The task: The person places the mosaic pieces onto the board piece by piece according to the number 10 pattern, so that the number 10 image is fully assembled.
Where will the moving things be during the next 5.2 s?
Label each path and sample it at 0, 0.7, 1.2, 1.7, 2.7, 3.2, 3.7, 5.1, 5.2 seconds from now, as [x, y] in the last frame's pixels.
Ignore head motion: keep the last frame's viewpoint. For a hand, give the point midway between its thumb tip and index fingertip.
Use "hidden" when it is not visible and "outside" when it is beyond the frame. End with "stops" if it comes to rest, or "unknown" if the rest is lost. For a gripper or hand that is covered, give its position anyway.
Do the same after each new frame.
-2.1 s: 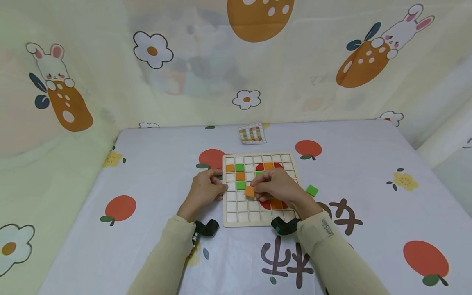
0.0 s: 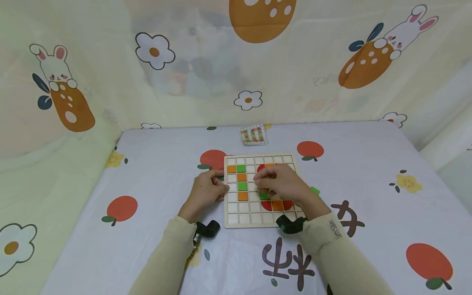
green square mosaic tile: [315, 191] [313, 193] [312, 191] [311, 191] [267, 195] [250, 200] [245, 204] stops
right hand: [263, 181] [315, 184] [317, 191] [316, 187] [276, 189] [259, 194] [254, 198] [271, 190] [283, 190]

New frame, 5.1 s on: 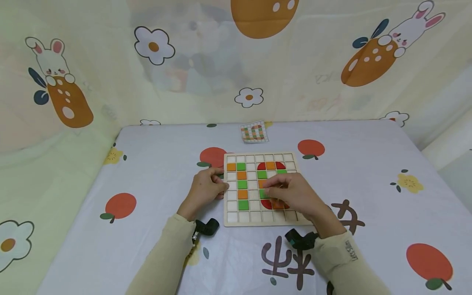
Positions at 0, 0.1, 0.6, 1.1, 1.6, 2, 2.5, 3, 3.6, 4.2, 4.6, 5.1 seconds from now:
orange square mosaic tile: [320, 222] [320, 222] [320, 222] [320, 223] [321, 224] [312, 213] [278, 199] [258, 199] [256, 204] stops
right hand: [271, 188] [283, 188] [323, 213] [324, 221] [326, 221] [315, 206] [285, 195] [267, 193] [264, 197] [264, 196] [299, 200] [333, 235]

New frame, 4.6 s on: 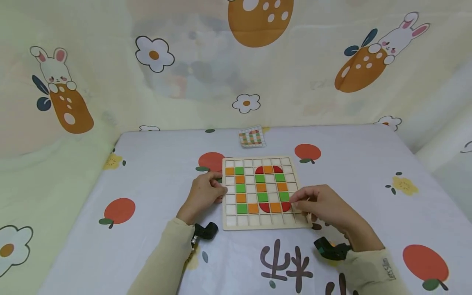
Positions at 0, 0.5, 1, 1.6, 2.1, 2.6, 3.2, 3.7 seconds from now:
orange square mosaic tile: [326, 246] [326, 246] [327, 247] [301, 235] [258, 213] [236, 208] [232, 209] [231, 209]
right hand: [296, 202] [330, 237] [333, 245] [309, 229] [269, 209] [246, 201] [242, 203] [242, 203]

